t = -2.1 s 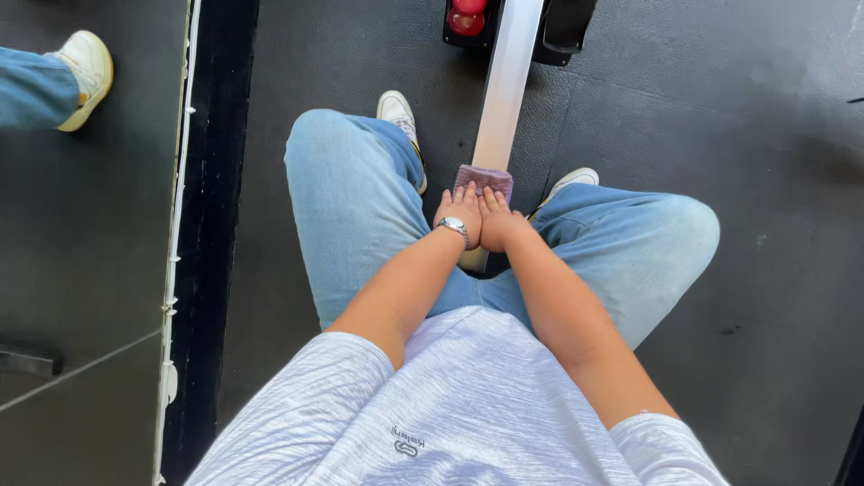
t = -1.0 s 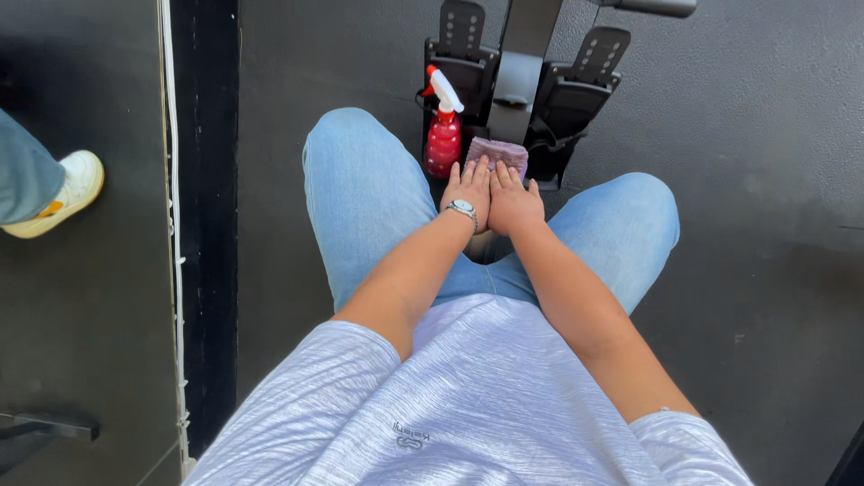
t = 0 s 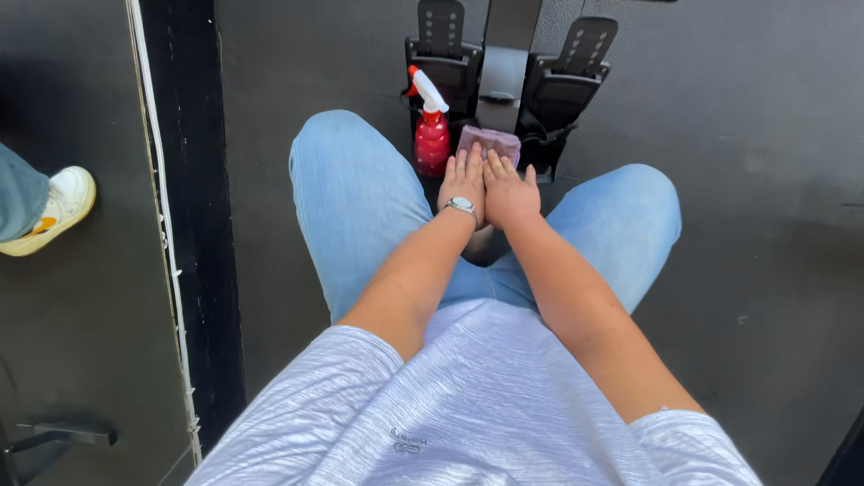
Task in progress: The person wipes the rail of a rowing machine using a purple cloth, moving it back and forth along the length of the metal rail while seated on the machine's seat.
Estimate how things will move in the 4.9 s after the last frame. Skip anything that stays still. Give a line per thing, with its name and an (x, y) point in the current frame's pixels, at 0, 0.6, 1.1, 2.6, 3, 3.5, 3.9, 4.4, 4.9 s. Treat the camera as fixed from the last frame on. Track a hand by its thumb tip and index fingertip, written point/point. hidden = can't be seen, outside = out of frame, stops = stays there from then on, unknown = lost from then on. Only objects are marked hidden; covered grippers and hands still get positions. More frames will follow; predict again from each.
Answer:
purple cloth: (487, 150) (489, 175) (476, 254) (452, 411) (445, 449) (449, 450) (454, 451) (452, 431) (458, 439)
left hand: (471, 195)/(481, 159) (469, 229)/(481, 184) (461, 302)/(470, 266) (436, 451)/(446, 412) (427, 482)/(441, 447) outside/(442, 456) (435, 462)/(434, 435) (441, 434)/(442, 415) (433, 436)/(432, 417)
right hand: (499, 192)/(485, 163) (497, 230)/(487, 187) (489, 300)/(478, 259) (454, 457)/(453, 418) outside/(442, 456) (446, 478)/(449, 469) (456, 467)/(462, 456) (441, 459)/(439, 451) (452, 453)/(450, 447)

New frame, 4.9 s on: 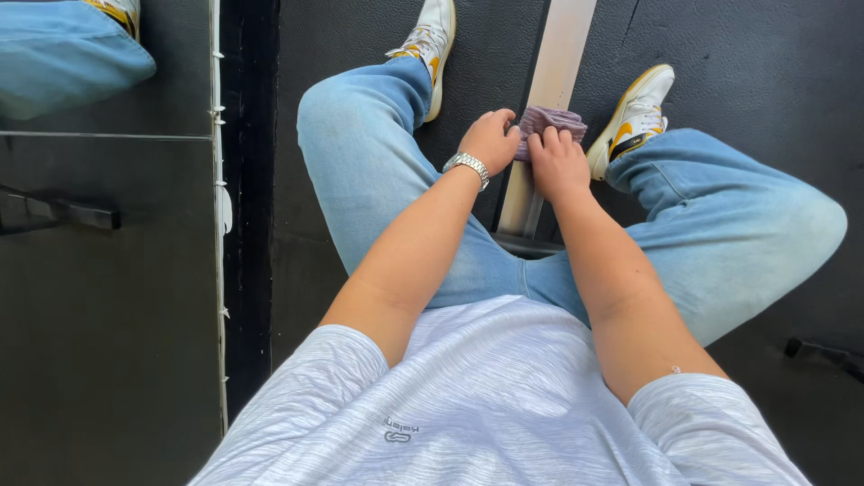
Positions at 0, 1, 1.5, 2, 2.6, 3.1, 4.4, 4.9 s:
purple cloth: (549, 130) (544, 162) (535, 152) (534, 115) (524, 95) (552, 59) outside outside
left hand: (517, 125)/(513, 115) (522, 172)/(536, 176) (517, 159)/(523, 159) (516, 128)/(520, 124) (513, 114)/(522, 88) (539, 72)/(555, 59) outside outside
right hand: (538, 152)/(538, 142) (535, 195)/(539, 183) (530, 169)/(522, 164) (521, 134)/(523, 131) (523, 117)/(517, 104) (546, 84)/(548, 75) outside outside

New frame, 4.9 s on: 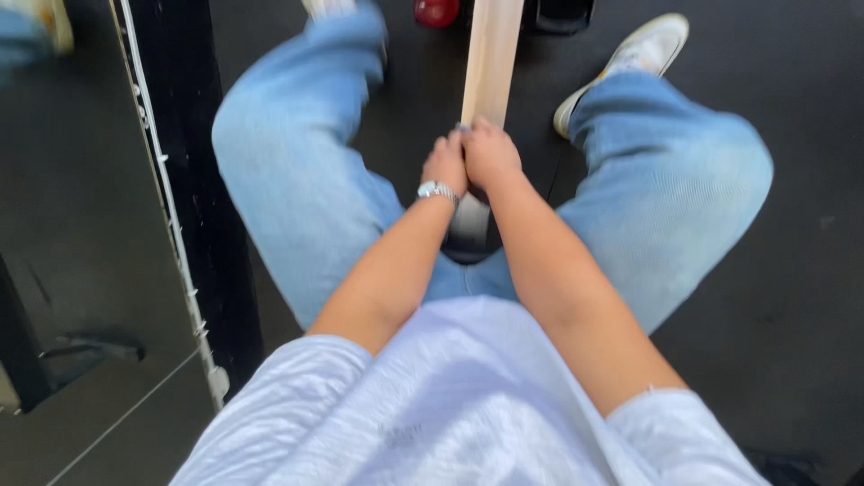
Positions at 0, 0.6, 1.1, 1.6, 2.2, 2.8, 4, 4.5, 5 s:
purple cloth: (463, 132) (528, 43) (525, 41) (502, 114) (484, 223) (472, 278) (473, 314) (464, 312) (477, 287)
left hand: (458, 149)/(461, 137) outside/(526, 1) outside (492, 127)/(471, 122) (484, 251)/(475, 233) (480, 290)/(451, 270) (450, 311)/(459, 300) (431, 331)/(445, 332) (456, 329)/(451, 309)
right hand: (461, 141)/(466, 145) outside outside (499, 121)/(539, 116) (484, 241)/(508, 229) (481, 286)/(505, 265) (479, 323)/(493, 306) (489, 351)/(484, 347) (483, 324)/(504, 304)

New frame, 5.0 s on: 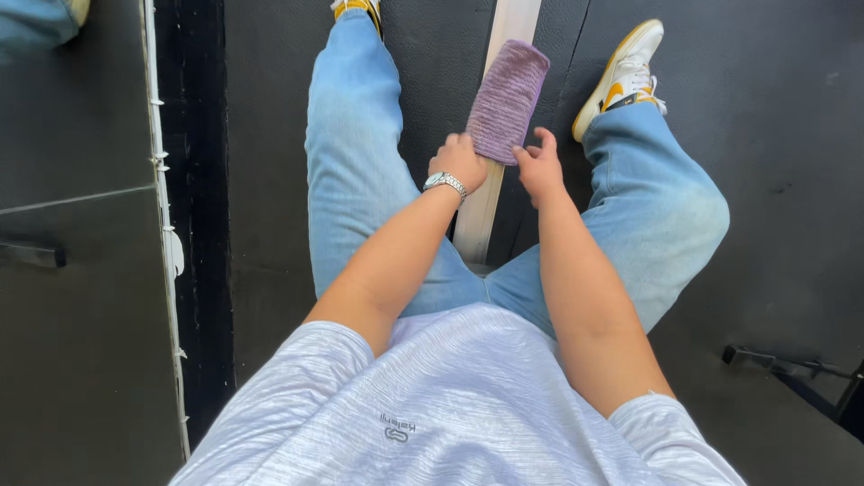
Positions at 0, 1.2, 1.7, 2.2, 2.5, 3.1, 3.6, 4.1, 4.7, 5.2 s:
purple cloth: (506, 103) (508, 121) (504, 127) (506, 121) (504, 123) (502, 123) (503, 120) (496, 107) (505, 105) (494, 125)
left hand: (479, 158)/(471, 145) (490, 91)/(490, 76) (498, 87)/(488, 70) (494, 82)/(493, 69) (491, 83)/(487, 74) (492, 77)/(487, 73) (484, 77)/(478, 75) (476, 73)/(453, 60) (480, 127)/(494, 118) (473, 151)/(477, 141)
right hand: (511, 148)/(532, 131) (519, 111)/(547, 94) (496, 118)/(512, 110) (520, 92)/(533, 81) (519, 87)/(531, 82) (515, 91)/(523, 91) (528, 82)/(530, 86) (516, 90)/(522, 100) (503, 116)/(514, 119) (524, 148)/(530, 127)

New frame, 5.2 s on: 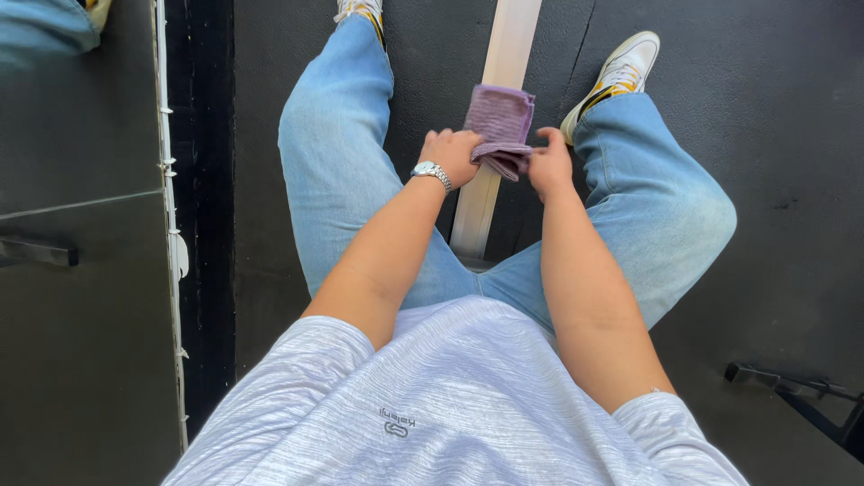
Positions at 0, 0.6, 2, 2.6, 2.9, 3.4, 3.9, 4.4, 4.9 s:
purple cloth: (499, 131) (497, 120) (490, 123) (493, 126) (494, 124) (496, 113) (493, 115) (496, 113) (496, 133)
left hand: (477, 157)/(481, 147) (478, 127)/(479, 124) (473, 110)/(467, 105) (479, 107)/(475, 95) (478, 102)/(474, 98) (481, 92)/(467, 78) (487, 95)/(478, 100) (488, 114)/(482, 104) (488, 139)/(483, 132)
right hand: (529, 155)/(535, 133) (503, 129)/(508, 125) (503, 115)/(509, 105) (512, 112)/(517, 100) (515, 101)/(518, 100) (518, 93)/(537, 88) (496, 118)/(506, 107) (496, 120)/(507, 106) (498, 144)/(506, 134)

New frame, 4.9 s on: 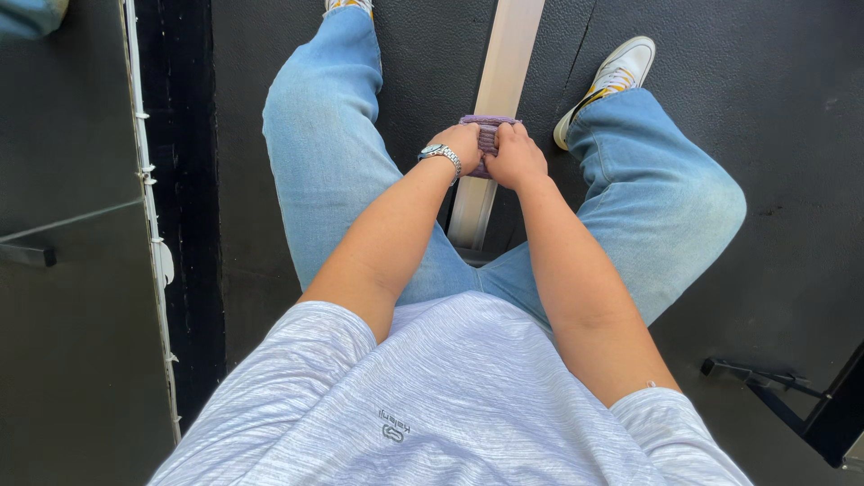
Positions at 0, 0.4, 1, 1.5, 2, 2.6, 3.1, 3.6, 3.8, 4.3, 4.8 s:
purple cloth: (487, 144) (483, 169) (476, 208) (468, 241) (464, 267) (468, 226) (470, 205) (474, 202) (473, 200) (475, 191) (481, 154)
left hand: (479, 150)/(474, 141) (476, 177)/(472, 168) (471, 207)/(464, 206) (461, 241)/(453, 245) (452, 271)/(444, 274) (456, 228)/(457, 227) (456, 213)/(459, 209) (456, 217)/(454, 217) (454, 214)/(455, 210) (455, 204)/(457, 202) (461, 170)/(461, 172)
right hand: (489, 156)/(498, 147) (484, 186)/(493, 175) (482, 217)/(481, 217) (474, 252)/(475, 250) (465, 280)/(470, 275) (471, 246)/(480, 229) (474, 227)/(483, 222) (469, 229)/(475, 225) (471, 227)/(475, 222) (475, 214)/(477, 210) (476, 178)/(483, 174)

